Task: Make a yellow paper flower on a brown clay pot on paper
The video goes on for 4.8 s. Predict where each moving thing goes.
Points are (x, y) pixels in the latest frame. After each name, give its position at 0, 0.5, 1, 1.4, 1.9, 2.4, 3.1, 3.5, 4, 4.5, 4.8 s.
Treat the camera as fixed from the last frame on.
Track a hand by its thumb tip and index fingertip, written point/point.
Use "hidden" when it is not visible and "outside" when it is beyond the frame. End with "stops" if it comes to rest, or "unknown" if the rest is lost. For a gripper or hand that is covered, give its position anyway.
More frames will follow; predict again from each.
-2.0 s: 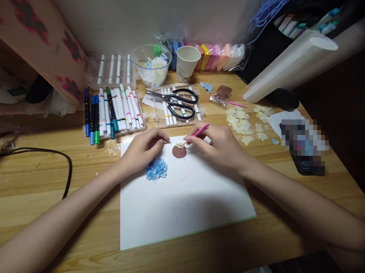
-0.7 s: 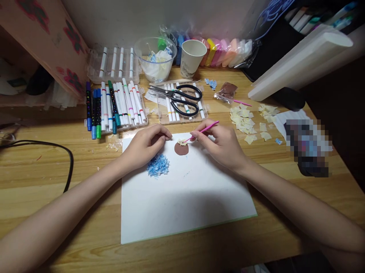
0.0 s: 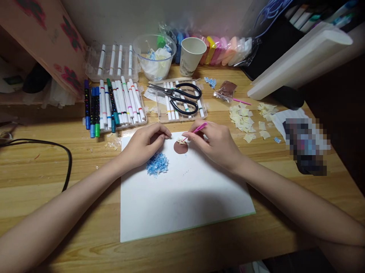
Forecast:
pink craft stick: (196, 131) (202, 125) (258, 112) (258, 110) (247, 119) (235, 129) (219, 130) (221, 138) (213, 139) (208, 137) (204, 133)
yellow paper square: hidden hidden hidden hidden (227, 129) (212, 141) (194, 146) (191, 142) (188, 142) (186, 139) (185, 139)
left hand: (162, 137)/(172, 136) (162, 137)/(171, 137) (166, 134)/(171, 135) (166, 133)/(171, 133) (178, 131)/(179, 133) (207, 139)/(204, 146) (191, 143)/(188, 147) (187, 140)/(185, 142) (186, 139)/(183, 142) (167, 129)/(169, 133) (161, 131)/(164, 135)
right hand: (185, 135)/(191, 140) (189, 125)/(196, 132) (241, 118)/(238, 113) (245, 116)/(243, 117) (229, 125)/(233, 124) (216, 137)/(221, 136) (226, 133)/(216, 129) (217, 137)/(212, 141) (208, 138)/(203, 142) (205, 136)/(197, 141) (199, 134)/(194, 140)

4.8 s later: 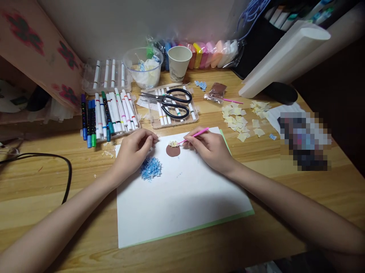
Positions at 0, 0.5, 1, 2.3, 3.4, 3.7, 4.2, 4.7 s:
pink craft stick: (193, 136) (187, 131) (199, 128) (245, 109) (204, 124) (193, 145) (191, 146) (191, 151)
left hand: (153, 137)/(157, 140) (152, 137)/(157, 141) (152, 137)/(156, 141) (154, 137)/(157, 140) (163, 142)/(162, 148) (163, 144)/(162, 149) (165, 141)/(164, 145) (166, 140)/(166, 143)
right hand: (188, 138)/(184, 143) (178, 133)/(184, 141) (194, 128)/(190, 134) (234, 111)/(237, 111) (204, 119)/(189, 126) (198, 135)/(188, 147) (191, 142)/(186, 150) (190, 148)/(182, 155)

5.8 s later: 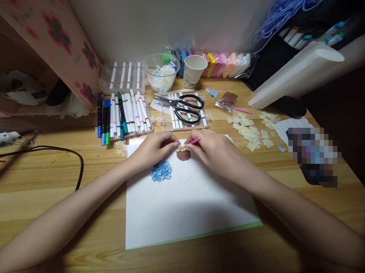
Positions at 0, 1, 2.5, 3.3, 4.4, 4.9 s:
pink craft stick: (192, 143) (193, 140) (203, 132) (215, 141) (257, 121) (257, 120)
left hand: (178, 144)/(180, 146) (177, 147)/(180, 144) (177, 147)/(182, 142) (177, 143)/(180, 138) (178, 136)/(179, 132) (178, 138)/(180, 135)
right hand: (188, 145)/(190, 150) (186, 140)/(191, 145) (194, 129)/(200, 141) (212, 133)/(213, 144) (244, 127)/(245, 127) (243, 125)/(247, 127)

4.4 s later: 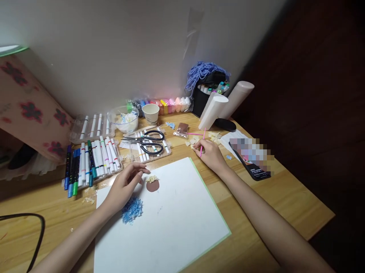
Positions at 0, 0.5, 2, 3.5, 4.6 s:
pink craft stick: (202, 144) (202, 144) (208, 143) (163, 157) (159, 163)
yellow paper square: hidden hidden (192, 148) (148, 175) (151, 179)
left hand: (143, 171)/(145, 167) (143, 173)/(146, 169) (143, 174)/(146, 170) (146, 174)/(146, 179) (147, 177)/(148, 180)
right hand: (196, 149)/(197, 150) (196, 149)/(198, 150) (192, 149)/(201, 150) (164, 150)/(160, 162) (157, 157)/(156, 171)

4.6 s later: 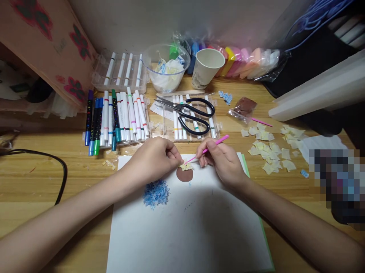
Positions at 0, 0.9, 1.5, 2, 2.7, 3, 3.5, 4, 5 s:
pink craft stick: (206, 150) (207, 150) (204, 145) (199, 146) (196, 146) (187, 143) (192, 143) (188, 142) (281, 156)
left hand: (180, 160)/(179, 163) (182, 161)/(181, 164) (178, 161)/(180, 163) (178, 161)/(181, 163) (178, 150)/(175, 159) (177, 149)/(174, 157) (177, 145)/(171, 159) stops
right hand: (207, 140)/(196, 158) (209, 140)/(197, 158) (206, 133)/(196, 153) (197, 135)/(191, 155) (190, 140)/(188, 157) (176, 147)/(184, 160) (180, 145)/(185, 155) (177, 147)/(182, 157) (264, 157)/(261, 153)

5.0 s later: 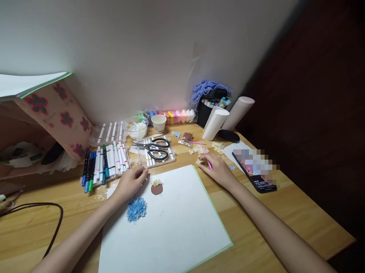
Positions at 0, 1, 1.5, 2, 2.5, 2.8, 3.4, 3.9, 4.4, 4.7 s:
pink craft stick: (208, 161) (187, 173) (188, 174) (187, 176) (186, 179) (182, 182) (185, 179) (183, 181) (179, 183) (179, 183)
yellow paper square: (198, 162) (172, 177) (174, 185) (173, 186) (162, 188) stops
left hand: (149, 169)/(146, 181) (170, 178)/(169, 182) (173, 185)/(171, 188) (173, 184)/(170, 188) (161, 184)/(160, 188) stops
right hand: (201, 164)/(199, 162) (176, 179)/(180, 176) (176, 181)/(182, 179) (174, 183)/(180, 181) (185, 173)/(176, 182) (181, 174)/(176, 185) (185, 170)/(180, 181) (184, 171)/(179, 182) (175, 178)/(171, 186) (175, 178)/(171, 185)

